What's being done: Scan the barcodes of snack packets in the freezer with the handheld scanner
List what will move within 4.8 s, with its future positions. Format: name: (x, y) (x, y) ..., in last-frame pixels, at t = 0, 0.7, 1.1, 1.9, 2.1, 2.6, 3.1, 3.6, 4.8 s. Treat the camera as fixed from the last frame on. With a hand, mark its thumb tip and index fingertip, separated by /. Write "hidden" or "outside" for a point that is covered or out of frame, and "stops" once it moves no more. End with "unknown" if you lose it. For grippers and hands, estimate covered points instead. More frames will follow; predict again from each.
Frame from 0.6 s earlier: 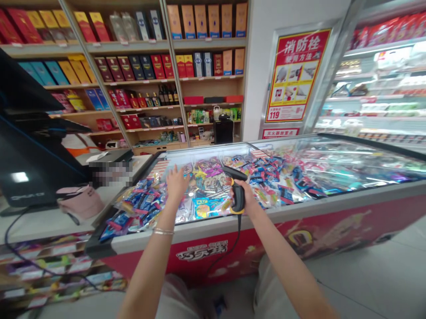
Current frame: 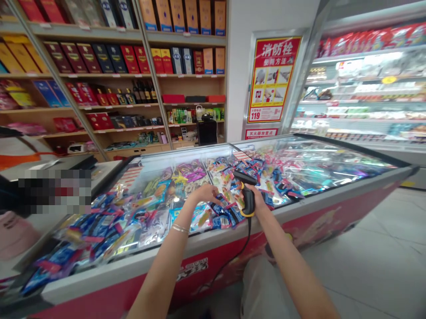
black and yellow barcode scanner: (248, 192) (247, 195) (247, 197) (246, 196) (244, 191) (172, 204) (161, 216) (163, 213) (253, 187)
blue and pink snack packet: (218, 196) (209, 179) (207, 178) (204, 176) (190, 174) (111, 203) (100, 216) (97, 221) hidden
left hand: (221, 206)/(216, 199) (215, 183)/(209, 176) unknown
right hand: (246, 185)/(239, 186) (245, 187)/(236, 189) (244, 188)/(236, 193) (243, 187)/(235, 190) (239, 182)/(232, 187) (167, 196)/(163, 203) (155, 206)/(153, 212) (158, 205)/(158, 210) (245, 182)/(247, 185)

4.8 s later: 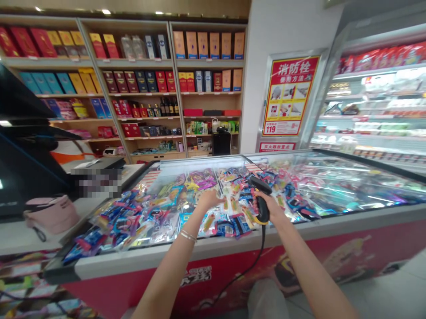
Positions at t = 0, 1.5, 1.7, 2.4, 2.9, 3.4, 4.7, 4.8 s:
black and yellow barcode scanner: (262, 198) (253, 201) (252, 202) (250, 201) (251, 203) (249, 202) (219, 203) (211, 205)
clear packet with yellow snack: (224, 201) (221, 192) (220, 186) (218, 186) (218, 185) (217, 183) (180, 186) (162, 191)
left hand: (224, 200)/(216, 195) (224, 189)/(219, 189) (223, 187)/(219, 186) (222, 185)/(219, 184) (223, 185)/(218, 182) (222, 185)/(216, 175) (176, 182)/(181, 180) (163, 185)/(167, 182)
right hand: (254, 192)/(256, 196) (244, 191)/(246, 195) (243, 192)/(245, 195) (240, 193)/(241, 196) (242, 195)/(245, 197) (239, 195)/(242, 195) (207, 197)/(211, 197) (198, 198)/(203, 197)

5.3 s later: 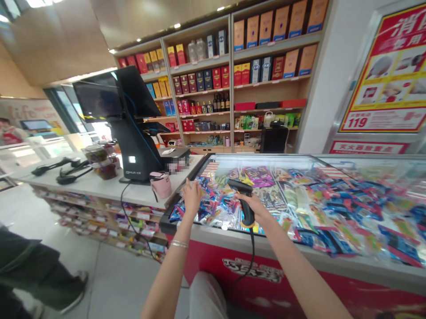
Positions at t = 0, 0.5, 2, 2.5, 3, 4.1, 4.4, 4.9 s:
black and yellow barcode scanner: (245, 202) hidden hidden (304, 198) (363, 224) (358, 226) stops
clear packet with yellow snack: (286, 225) (286, 225) (286, 225) (286, 225) (286, 224) (296, 189) (293, 186) (291, 186)
left hand: (199, 186)/(198, 182) (197, 191)/(194, 184) (201, 189)/(199, 186) (243, 188)/(239, 182) (289, 226)/(280, 217) (299, 191)/(294, 184) (294, 188)/(288, 182) (293, 187)/(287, 182)

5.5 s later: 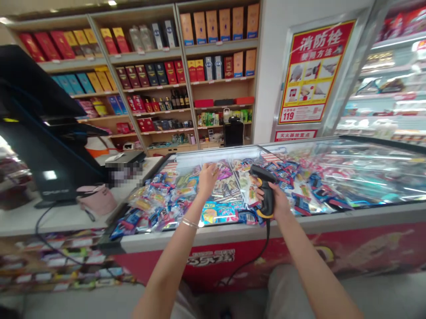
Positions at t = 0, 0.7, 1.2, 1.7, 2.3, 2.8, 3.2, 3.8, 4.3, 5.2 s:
black and yellow barcode scanner: (266, 189) (197, 207) (197, 209) (196, 209) (196, 210) (196, 209) (197, 206) (269, 180) (268, 166) (266, 171)
clear packet with yellow snack: (214, 171) (134, 201) hidden hidden hidden hidden hidden hidden hidden hidden
clear packet with yellow snack: hidden hidden hidden hidden hidden hidden hidden (252, 195) (252, 191) (228, 168)
left hand: (218, 173)/(217, 167) (145, 201)/(141, 195) (147, 207)/(150, 205) (149, 206)/(150, 208) (149, 205)/(151, 207) (149, 204)/(150, 206) (149, 204)/(148, 208) (225, 178)/(220, 177) (253, 195)/(246, 190) (231, 172)/(227, 163)
right hand: (267, 184)/(261, 183) (196, 198)/(192, 202) (192, 203)/(190, 203) (191, 202)/(190, 205) (190, 203)/(191, 207) (189, 204)/(190, 207) (193, 200)/(193, 204) (261, 173)/(262, 176) (262, 162)/(263, 164) (266, 164)/(260, 169)

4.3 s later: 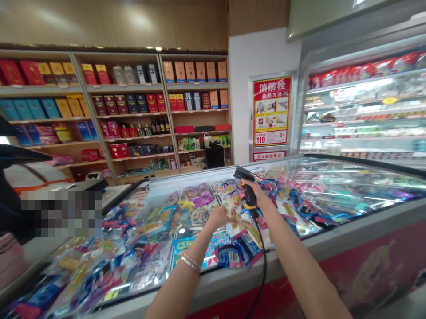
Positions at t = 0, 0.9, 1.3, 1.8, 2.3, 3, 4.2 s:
black and yellow barcode scanner: (248, 186) (246, 192) (242, 195) (247, 188) (193, 198) (176, 223) (257, 193)
clear packet with yellow snack: (234, 217) (205, 192) (204, 193) (201, 191) (112, 217) (80, 245) hidden
left hand: (236, 223)/(228, 217) (209, 196)/(205, 185) (208, 195)/(204, 185) (202, 193)/(198, 181) (119, 221)/(111, 213) (111, 230)/(103, 228) (233, 202)/(229, 206)
right hand: (241, 182)/(242, 184) (245, 183)/(240, 190) (241, 187)/(238, 192) (245, 180)/(240, 186) (191, 189)/(184, 193) (171, 215)/(170, 216) (257, 187)/(249, 190)

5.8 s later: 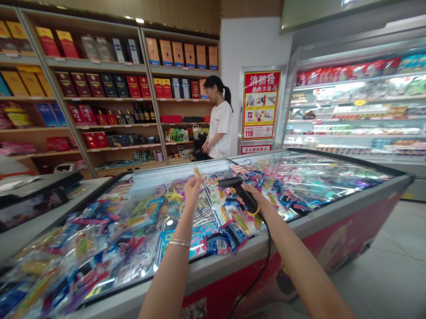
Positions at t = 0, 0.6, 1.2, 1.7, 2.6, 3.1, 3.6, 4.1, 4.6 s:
black and yellow barcode scanner: (242, 192) (243, 190) (172, 205) (159, 221) (158, 224) (164, 221) stops
clear packet with yellow snack: (198, 175) (143, 193) (65, 220) (57, 241) (62, 241) (65, 240) stops
right hand: (240, 186)/(238, 192) (243, 183)/(238, 189) (173, 194)/(168, 205) (157, 214)/(152, 219) (152, 215)/(151, 220) (161, 209)/(156, 214) stops

